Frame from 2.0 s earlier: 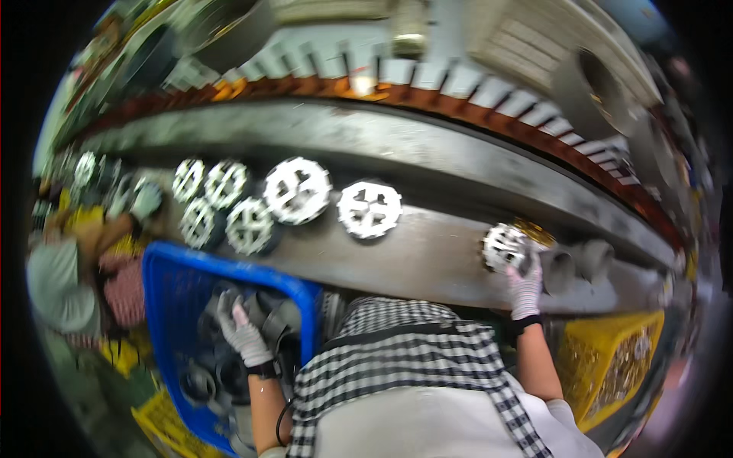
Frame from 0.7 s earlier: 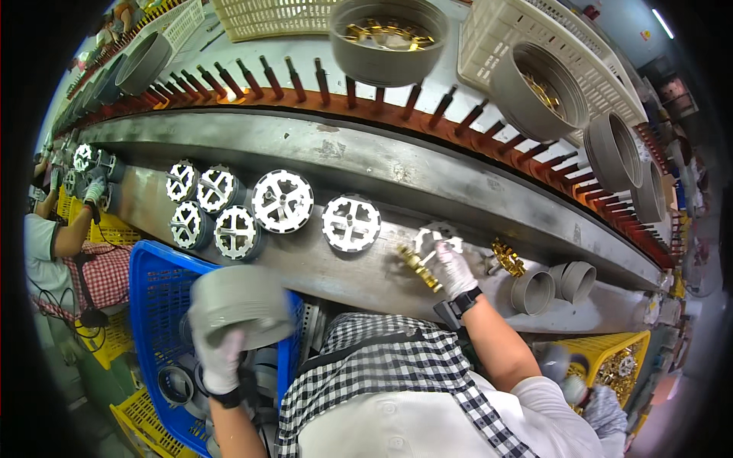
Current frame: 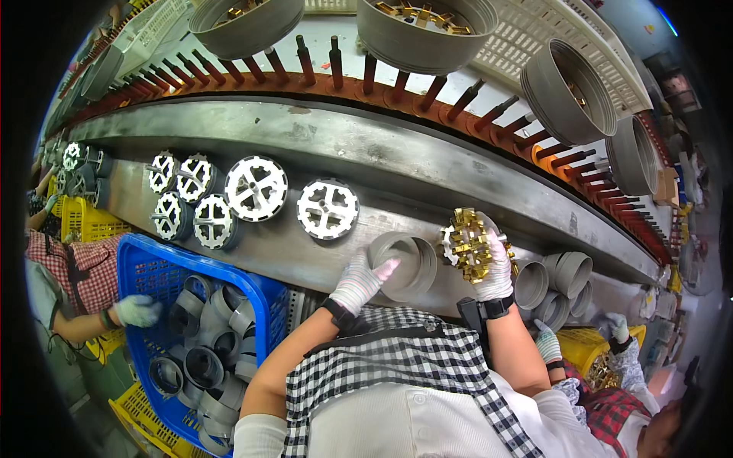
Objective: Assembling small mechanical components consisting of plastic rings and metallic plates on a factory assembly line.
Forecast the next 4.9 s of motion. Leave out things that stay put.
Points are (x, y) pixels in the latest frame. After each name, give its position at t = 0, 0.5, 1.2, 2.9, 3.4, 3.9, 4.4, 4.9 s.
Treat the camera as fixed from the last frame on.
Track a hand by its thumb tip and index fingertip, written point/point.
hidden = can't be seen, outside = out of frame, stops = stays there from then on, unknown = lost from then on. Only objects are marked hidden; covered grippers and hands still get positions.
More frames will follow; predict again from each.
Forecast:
light grey plastic ring: (402, 266) (374, 261) (373, 259) (476, 2) (206, 15) stops
notched metal plate with gold clips: (470, 244) (374, 266) (370, 262) (467, 11) (221, 11) (221, 11) (221, 11) hidden
grey plastic ring: hidden hidden hidden hidden hidden hidden (193, 302) (374, 281)
notched metal plate with gold clips: (445, 247) (445, 247) (445, 247) (445, 247) (445, 247) (445, 247) (449, 248) (457, 257)
left hand: (395, 262)/(374, 247) (358, 265)/(360, 258) (375, 278)/(366, 258) (257, 313)/(255, 295) (203, 329)/(204, 320) (248, 330)/(243, 320) (192, 310)/(188, 304) (335, 293)/(347, 277)
right hand: (486, 230)/(468, 218) (404, 269)/(399, 256) (392, 266)/(388, 254) (432, 56)/(426, 51) (355, 86)/(358, 78) (391, 275)/(392, 264) (455, 255)/(468, 248) (477, 246)/(469, 249)

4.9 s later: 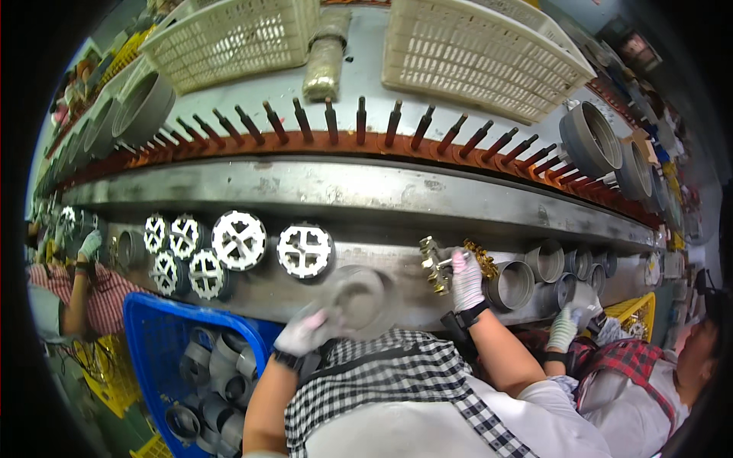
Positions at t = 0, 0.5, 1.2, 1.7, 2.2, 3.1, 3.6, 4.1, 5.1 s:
grey plastic ring: (356, 302) (384, 284) (372, 282) (373, 279) (369, 283) (372, 283) (366, 268) (358, 261) (364, 257)
notched metal plate with gold clips: (433, 264) (397, 296) (372, 284) (372, 282) (371, 285) (374, 278) (368, 262) (358, 255) (363, 253)
notched metal plate with gold clips: (480, 259) (480, 259) (480, 259) (480, 259) (480, 259) (469, 264) (464, 266) (471, 268) (429, 277)
left hand: (322, 319)/(332, 302) (355, 302)/(353, 291) (377, 303)/(357, 279) (374, 303)/(353, 283) (371, 301)/(352, 280) (384, 292)/(372, 259) (370, 267)/(363, 246) (360, 254)/(350, 247) (246, 395)/(252, 393)
right hand: (452, 250)/(447, 254) (403, 292)/(406, 283) (378, 285)/(380, 278) (378, 284)/(379, 278) (373, 291)/(372, 264) (451, 303)/(455, 284) (446, 293)/(451, 277) (474, 269)/(483, 253) (441, 272)/(438, 269)

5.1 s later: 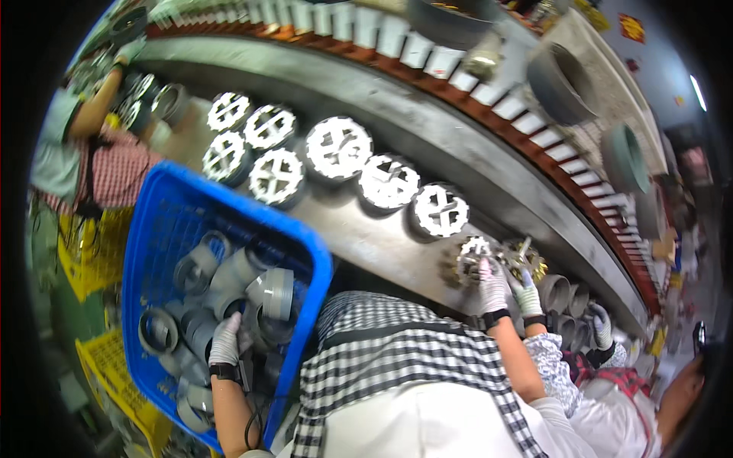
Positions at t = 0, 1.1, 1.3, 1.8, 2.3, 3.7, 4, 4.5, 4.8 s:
notched metal plate with gold clips: (474, 260) (525, 281) (554, 283) (567, 265) (563, 252) (492, 258) (497, 258) (511, 263) (661, 204)
blue-grey plastic ring: hidden (265, 263) (223, 247) (463, 274) (494, 262) (468, 270) (474, 270) (479, 271) (608, 197)
left hand: (240, 317)/(245, 317) (258, 253)/(258, 246) (207, 267)/(222, 250) (436, 269)/(425, 255) (455, 293)/(468, 279) (446, 291)/(432, 265) (442, 292)/(430, 266) (438, 285)/(430, 266) (374, 260)/(367, 245)
right hand: (484, 260)/(480, 257) (505, 282)/(504, 277) (518, 276)/(516, 274) (528, 279)/(521, 276) (542, 272)/(537, 269) (468, 285)/(469, 284) (465, 286)/(467, 285) (462, 286)/(464, 283) (559, 223)/(533, 207)

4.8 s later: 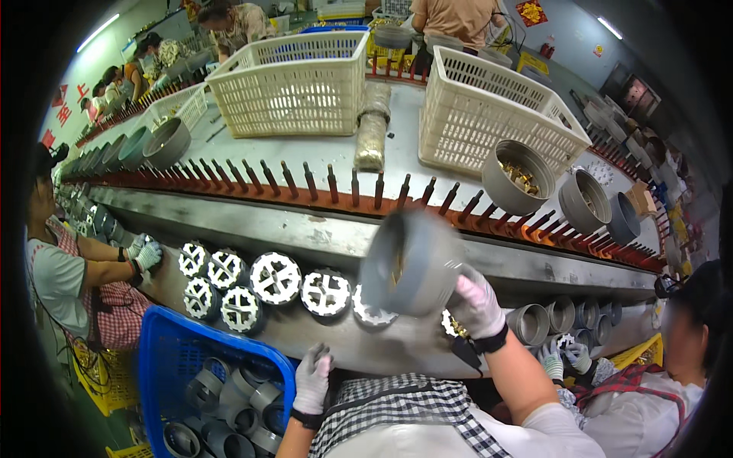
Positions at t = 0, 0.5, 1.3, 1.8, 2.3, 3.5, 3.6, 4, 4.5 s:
notched metal plate with gold clips: (399, 266) (377, 142) hidden hidden hidden hidden hidden hidden hidden
blue-grey plastic ring: (411, 263) (366, 135) (291, 132) (291, 132) (291, 132) hidden hidden hidden hidden
dark blue-grey plastic ring: hidden hidden hidden hidden (209, 358) (416, 360) (421, 358) (429, 352) (427, 355)
notched metal plate with gold clips: (475, 321) (475, 321) (475, 321) (475, 321) (475, 321) (490, 321) (502, 317) (471, 408) (476, 401)
left hand: (329, 357)/(325, 346) (281, 377)/(279, 364) (245, 409)/(241, 406) (253, 423)/(253, 421) (192, 369)/(208, 359) (405, 367)/(395, 346) (412, 366)/(398, 341) (419, 363)/(400, 341) (419, 378)/(401, 335)
right hand: (449, 278)/(428, 274) (365, 163)/(362, 156) (332, 315)/(324, 305) (404, 334)/(408, 319) (382, 308)/(389, 300) (486, 343)/(495, 323) (504, 340)/(517, 323) (484, 395)/(466, 375) (500, 376)/(461, 378)

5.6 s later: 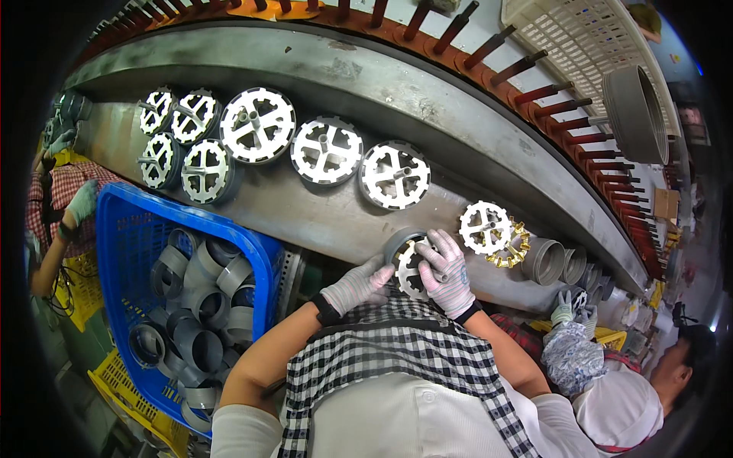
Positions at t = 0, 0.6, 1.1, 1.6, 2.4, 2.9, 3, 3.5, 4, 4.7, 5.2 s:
dark blue-grey plastic ring: (410, 256) (411, 257) (403, 249) (410, 245) (456, 191) (538, 198) (524, 174) (477, 71) (422, 31) (377, 79) (496, 240)
notched metal plate with gold clips: (418, 269) (414, 263) (408, 249) (418, 244) hidden hidden hidden hidden hidden (378, 67) (504, 246)
grey ring with gold plate fitted inside: (636, 114) (636, 114) (636, 114) (636, 114) outside hidden hidden hidden hidden hidden hidden
left hand: (391, 266)/(390, 261) (395, 285)/(384, 251) (397, 275)/(399, 257) (324, 245)/(321, 228) outside unknown
right hand: (423, 266)/(420, 249) (419, 265)/(417, 247) (414, 262)/(417, 244) (429, 257)/(440, 251) (482, 238)/(465, 202) (569, 287)/(573, 274) (577, 268)/(583, 254) (353, 48)/(360, 50) outside outside (438, 201)/(429, 196)

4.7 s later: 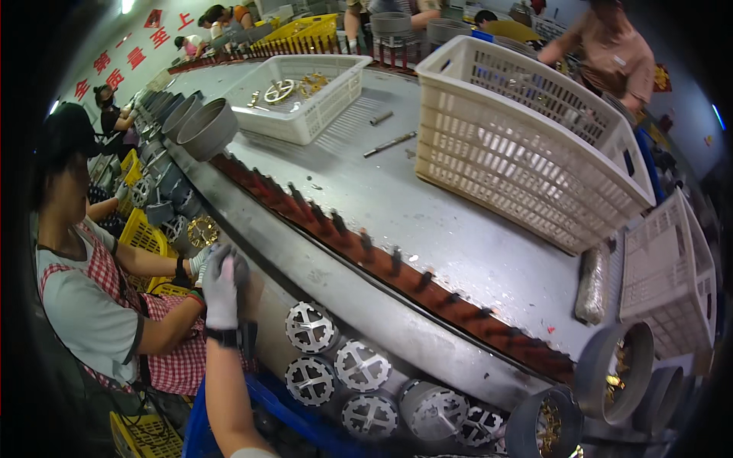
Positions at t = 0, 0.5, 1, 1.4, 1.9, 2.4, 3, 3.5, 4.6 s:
dark blue-grey plastic ring: (543, 425) outside (538, 457) (520, 440) (515, 429) stops
notched metal plate with gold clips: (549, 426) outside (539, 456) (526, 439) (525, 427) stops
notched metal plate with gold clips: (557, 449) (557, 449) (557, 449) (557, 449) (557, 449) (557, 449) (564, 446) outside outside
left hand: (227, 258)/(226, 245) (292, 395)/(292, 370) outside outside outside outside outside outside outside
right hand: (482, 310)/(473, 303) outside outside (534, 457)/(537, 450) (536, 443)/(547, 422) (581, 450)/(590, 442) (567, 440)/(569, 437) outside/(596, 456) outside

